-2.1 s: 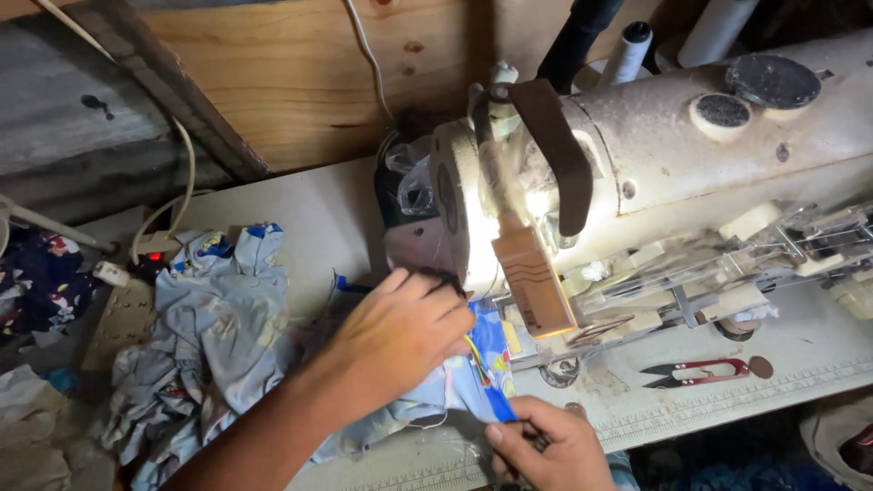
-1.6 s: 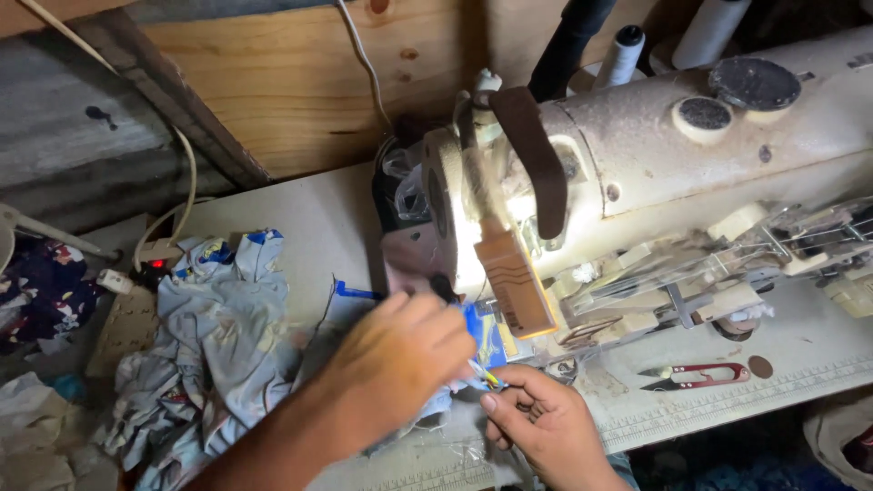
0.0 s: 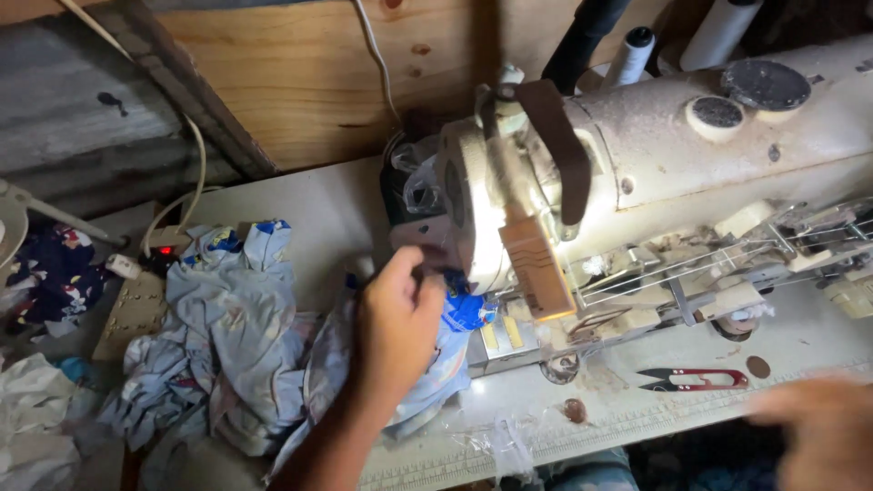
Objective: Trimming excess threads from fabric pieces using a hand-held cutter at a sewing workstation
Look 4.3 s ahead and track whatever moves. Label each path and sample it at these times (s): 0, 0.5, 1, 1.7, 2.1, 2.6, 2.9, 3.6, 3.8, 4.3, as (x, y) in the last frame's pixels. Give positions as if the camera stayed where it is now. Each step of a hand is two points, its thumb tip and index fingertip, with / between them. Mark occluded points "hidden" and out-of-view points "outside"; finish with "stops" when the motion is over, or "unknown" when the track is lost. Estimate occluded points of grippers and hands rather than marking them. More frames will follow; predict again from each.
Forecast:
red-handled thread snips: (693, 379) (693, 379) (693, 379) (499, 361) (451, 339) (509, 388) (522, 405) (470, 436) (471, 434) (464, 438)
light blue printed garment with dark blue hems: (423, 371) (356, 355) (399, 391) (393, 405) (398, 408) (355, 399) (350, 410) (350, 421) stops
left hand: (435, 285)/(441, 281) (473, 285)/(456, 290) (429, 239)/(411, 247) (393, 344)/(394, 356) (397, 360)/(396, 377) (458, 440)/(450, 419) (470, 419)/(469, 423) (441, 426)/(444, 430) (434, 423)/(442, 428) (427, 424)/(443, 420)

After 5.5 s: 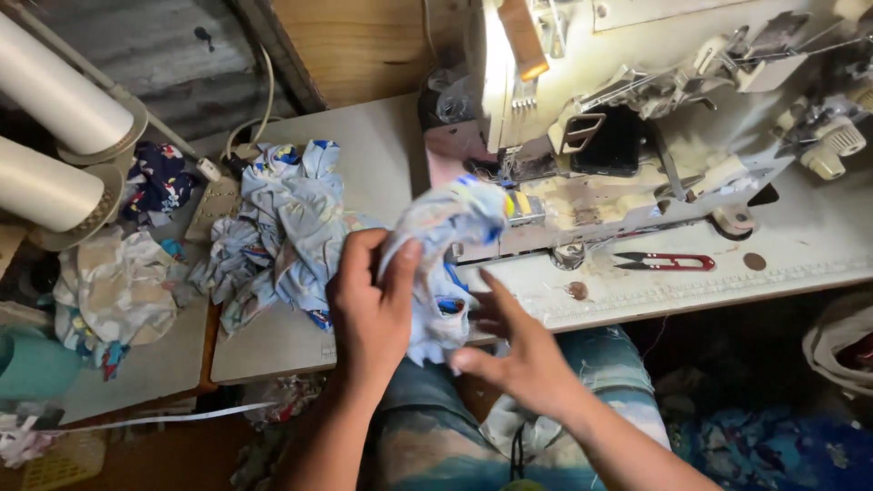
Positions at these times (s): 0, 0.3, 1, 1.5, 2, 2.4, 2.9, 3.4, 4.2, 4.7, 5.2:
red-handled thread snips: (666, 262) (666, 262) (657, 252) (511, 379) (577, 343) (712, 252) stops
light blue printed garment with dark blue hems: (436, 266) (404, 333) (438, 297) (431, 295) (438, 294) (438, 286) (337, 286) (410, 300) (409, 296) (408, 293) (401, 291)
left hand: (411, 250)/(396, 251) (356, 231)/(329, 232) (481, 363)/(469, 380) (488, 404)/(484, 368) (508, 401)/(505, 360) (503, 399)/(513, 359) (345, 307)/(311, 280) (516, 379)/(482, 373) (471, 374)/(472, 358) (445, 359)/(457, 340) (450, 371)/(452, 345)
right hand: (459, 356)/(481, 275) (479, 332)/(478, 287) (679, 263)/(678, 250) (524, 390)/(523, 359) (585, 340)/(578, 321) (545, 369)/(541, 324) (520, 395)/(528, 383) (519, 366)/(516, 363) (498, 362)/(508, 387) (494, 390)/(490, 357) (488, 373)/(478, 344)

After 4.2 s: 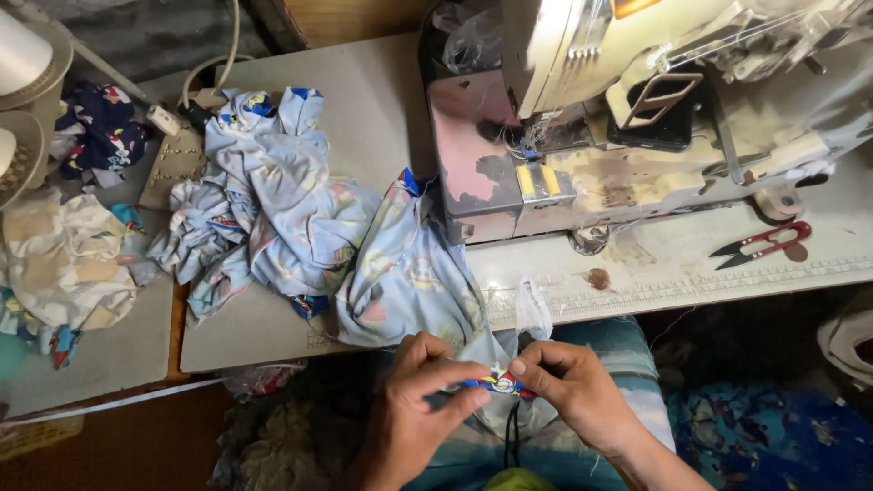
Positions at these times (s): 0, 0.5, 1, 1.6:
light blue printed garment with dark blue hems: (409, 286) (408, 283) (401, 282) (390, 279)
left hand: (484, 384)/(486, 365) (452, 361)/(469, 344) (459, 378)/(463, 350) (435, 339)/(449, 332)
right hand: (510, 362)/(519, 388) (508, 397)/(504, 359) (502, 378)/(491, 347) (522, 342)/(512, 322)

